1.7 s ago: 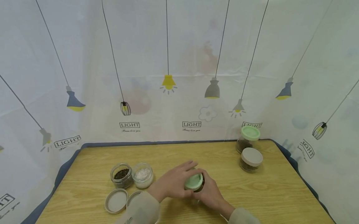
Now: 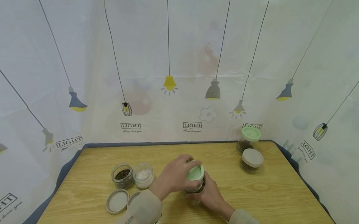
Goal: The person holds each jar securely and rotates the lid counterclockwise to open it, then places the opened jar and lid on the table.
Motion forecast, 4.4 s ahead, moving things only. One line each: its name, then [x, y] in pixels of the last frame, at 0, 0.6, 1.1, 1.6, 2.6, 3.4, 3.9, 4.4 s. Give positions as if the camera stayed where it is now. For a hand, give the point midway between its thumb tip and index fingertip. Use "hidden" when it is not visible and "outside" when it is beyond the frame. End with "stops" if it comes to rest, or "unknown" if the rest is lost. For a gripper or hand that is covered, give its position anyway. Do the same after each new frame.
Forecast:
light green lid: [195, 174] [188, 178] [175, 182] [164, 189] [156, 200] [156, 202] stops
clear jar of brown spices: [196, 188] [197, 183] [192, 178] [187, 176] [178, 171] [173, 172] [171, 172] [169, 172]
left hand: [201, 170] [195, 174] [183, 179] [175, 185] [165, 195] [163, 200] stops
right hand: [191, 177] [192, 175] [189, 174] [186, 172] [176, 168] [172, 167] [170, 168] [169, 168]

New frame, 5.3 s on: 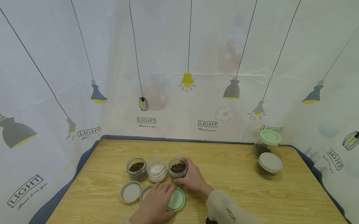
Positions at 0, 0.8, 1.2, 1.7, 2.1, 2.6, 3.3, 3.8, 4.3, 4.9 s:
light green lid: [176, 199] [177, 199] [178, 200] [183, 197] stops
gray lid: [270, 162] [270, 162] [270, 162] [270, 162] [270, 162] [270, 162] [270, 162] [271, 162] [270, 161] [263, 162]
clear jar of dark peppercorns: [267, 170] [267, 170] [267, 170] [267, 170] [267, 170] [267, 170] [267, 170] [267, 170] [266, 170] [260, 171]
left hand: [177, 195] [177, 195] [178, 195] [191, 195] [210, 195] [218, 193] [223, 184] [225, 180] [222, 179] [223, 177]
right hand: [178, 166] [178, 166] [182, 165] [201, 163] [214, 164] [229, 169] [262, 175] [267, 165] [264, 162] [257, 161]

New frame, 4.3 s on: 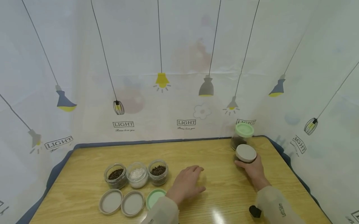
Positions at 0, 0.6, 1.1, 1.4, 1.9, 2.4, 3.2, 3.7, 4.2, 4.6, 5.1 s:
gray lid: [246, 153] [240, 154] [230, 155] [219, 159] [204, 167] [198, 173] [196, 173] stops
clear jar of dark peppercorns: [243, 161] [238, 163] [228, 163] [217, 168] [204, 176] [200, 182] [199, 181] [199, 178] [198, 182] stops
left hand: [203, 175] [204, 173] [204, 172] [205, 169] [203, 165] [202, 170] [199, 170] [198, 167] [198, 169] [196, 172] [195, 168]
right hand: [241, 154] [235, 154] [225, 155] [214, 158] [200, 166] [195, 172] [192, 171] stops

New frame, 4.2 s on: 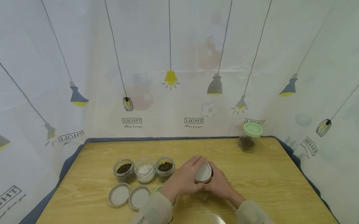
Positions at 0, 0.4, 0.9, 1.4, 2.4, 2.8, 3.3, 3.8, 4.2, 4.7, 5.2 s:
left hand: [205, 167] [202, 170] [202, 166] [205, 169] [203, 165] [206, 166] [203, 170] [204, 169] [205, 167] [205, 174] [204, 175]

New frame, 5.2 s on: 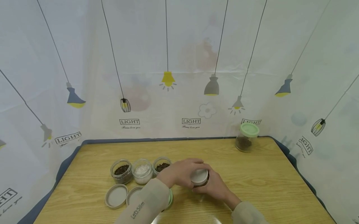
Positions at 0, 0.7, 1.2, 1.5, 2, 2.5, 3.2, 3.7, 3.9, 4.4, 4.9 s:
gray lid: [199, 175] [200, 172] [200, 176] [200, 174] [200, 172] [201, 168] [193, 166] [185, 175] [183, 179] [181, 189] [182, 194]
clear jar of dark peppercorns: [201, 183] [204, 181] [202, 183] [203, 182] [204, 181] [203, 180] [202, 175] [200, 173] stops
left hand: [201, 175] [204, 170] [203, 175] [204, 172] [204, 170] [205, 165] [198, 164] [190, 173] [189, 176] [187, 187] [188, 192]

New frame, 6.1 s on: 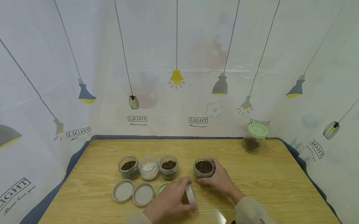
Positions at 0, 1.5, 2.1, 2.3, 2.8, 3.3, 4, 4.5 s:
clear jar of dark peppercorns: [204, 169] [203, 169] [201, 168] [199, 167] [192, 167] [190, 166] stops
left hand: [194, 189] [191, 193] [190, 192] [190, 191] [190, 196] stops
right hand: [201, 166] [200, 165] [199, 164] [197, 163] [191, 163] [189, 163] [189, 163] [205, 160]

